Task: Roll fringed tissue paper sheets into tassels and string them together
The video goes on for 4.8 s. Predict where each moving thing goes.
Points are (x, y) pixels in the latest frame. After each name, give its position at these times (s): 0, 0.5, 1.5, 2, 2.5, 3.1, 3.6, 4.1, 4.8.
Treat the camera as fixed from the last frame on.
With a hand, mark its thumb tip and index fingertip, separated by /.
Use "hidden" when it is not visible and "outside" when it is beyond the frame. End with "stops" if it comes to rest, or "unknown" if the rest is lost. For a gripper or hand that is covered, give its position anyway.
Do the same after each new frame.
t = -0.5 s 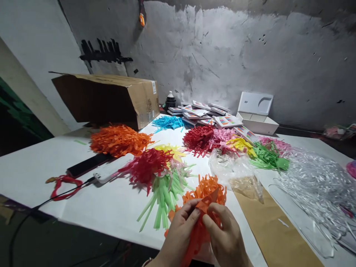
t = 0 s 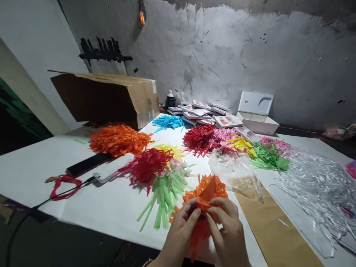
folded stack of orange fringed tissue: (202, 208) (202, 210) (180, 159) (170, 117) (171, 130) stops
orange fringed tissue sheet: hidden hidden (234, 179) (230, 184) (226, 190) (232, 216) (242, 228) (244, 209) (211, 212)
left hand: (203, 208)/(204, 201) (199, 204)/(204, 211) (165, 137)/(165, 143) (162, 92)/(160, 92) (233, 202)/(238, 190) (241, 189)/(229, 190) (272, 232)/(272, 247) unknown
right hand: (210, 213)/(205, 214) (212, 208)/(209, 199) (262, 183)/(256, 179) unknown

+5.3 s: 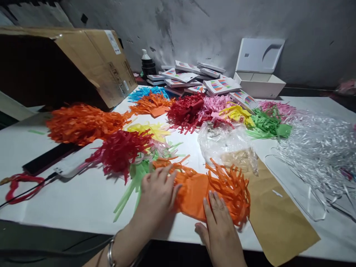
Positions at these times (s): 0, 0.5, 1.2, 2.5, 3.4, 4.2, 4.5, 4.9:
orange fringed tissue sheet: (196, 194) (201, 194) (200, 194) (202, 190) (199, 196) stops
left hand: (181, 186)/(183, 175) (203, 221)/(199, 187) (194, 216)/(199, 212) (191, 179)/(188, 185) (186, 190)/(188, 195) (192, 191)/(195, 195) (190, 195)/(189, 199) (188, 190)/(188, 193)
right hand: (200, 221)/(204, 200) (242, 193)/(245, 184) (215, 213)/(212, 218) (217, 182)/(215, 183) (216, 194)/(212, 198) (205, 198)/(200, 199) (216, 201)/(211, 205) (211, 196)/(206, 195)

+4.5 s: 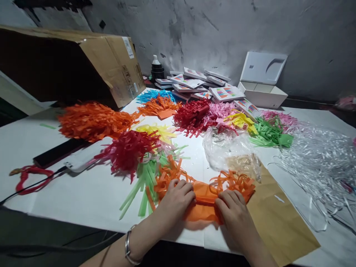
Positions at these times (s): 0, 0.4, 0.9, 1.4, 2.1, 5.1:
orange fringed tissue sheet: (203, 199) (202, 201) (201, 201) (205, 202) (212, 206) (185, 179)
orange fringed tissue sheet: hidden hidden hidden hidden (197, 184) (242, 220)
left hand: (194, 197)/(193, 201) (192, 192)/(192, 195) (197, 196)/(196, 202) (193, 195)/(195, 198) (206, 214)/(210, 213) (265, 191)/(255, 188)
right hand: (220, 205)/(215, 208) (215, 199)/(210, 198) (211, 204)/(207, 210) (219, 199)/(216, 204) (231, 191)/(228, 189) (269, 211)/(253, 213)

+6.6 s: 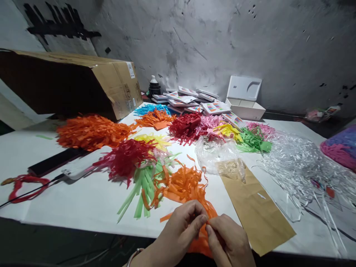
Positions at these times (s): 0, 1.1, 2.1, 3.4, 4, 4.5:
orange fringed tissue sheet: (181, 187) (181, 187) (181, 187) (204, 202) (203, 193) (194, 199)
orange fringed tissue sheet: (203, 230) (199, 236) (177, 205) (146, 141) stops
left hand: (210, 214)/(206, 225) (204, 212)/(203, 218) (165, 199)/(169, 203) (188, 213)/(193, 216) unknown
right hand: (210, 226)/(207, 237) (207, 221)/(202, 230) (182, 201)/(177, 209) (223, 219)/(215, 205) (203, 222)/(197, 215) (202, 219)/(197, 208)

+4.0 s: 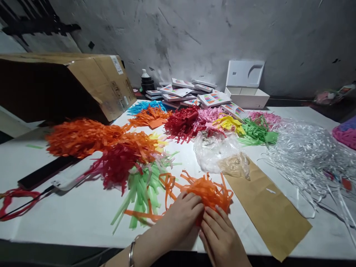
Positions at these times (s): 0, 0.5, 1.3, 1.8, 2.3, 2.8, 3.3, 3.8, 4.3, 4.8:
orange fringed tissue sheet: (203, 197) (194, 203) (193, 207) (197, 203) (198, 199) (193, 198) (198, 200) (195, 202) (196, 200) (192, 205)
right hand: (205, 230)/(198, 222) (204, 226)/(198, 214) (212, 225)/(202, 217) (214, 222)/(205, 218) (211, 192)/(210, 203) (205, 208)/(198, 207) (204, 207)/(199, 208) (209, 208)/(203, 206) (210, 194)/(206, 196) (197, 204)/(195, 210)

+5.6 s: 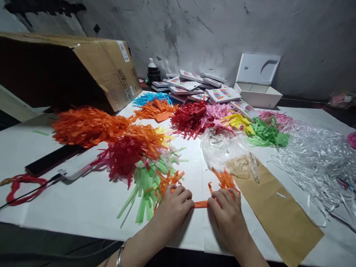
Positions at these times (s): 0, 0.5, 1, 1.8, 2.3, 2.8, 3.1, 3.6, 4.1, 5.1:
orange fringed tissue sheet: (201, 204) (198, 206) (206, 206) (202, 206) (223, 231) (243, 246) (235, 240) (242, 239) (237, 231) (218, 247)
left hand: (191, 203)/(193, 208) (193, 205)/(194, 209) (193, 201)/(195, 204) (199, 206)/(199, 215) (224, 236)/(217, 226) unknown
right hand: (214, 201)/(208, 204) (207, 205)/(202, 213) (216, 203)/(213, 209) (208, 209)/(205, 211) (236, 234)/(224, 230) (246, 244)/(236, 228) (241, 243)/(243, 232) (256, 238)/(238, 226) (253, 220)/(242, 223) (227, 235)/(220, 240)

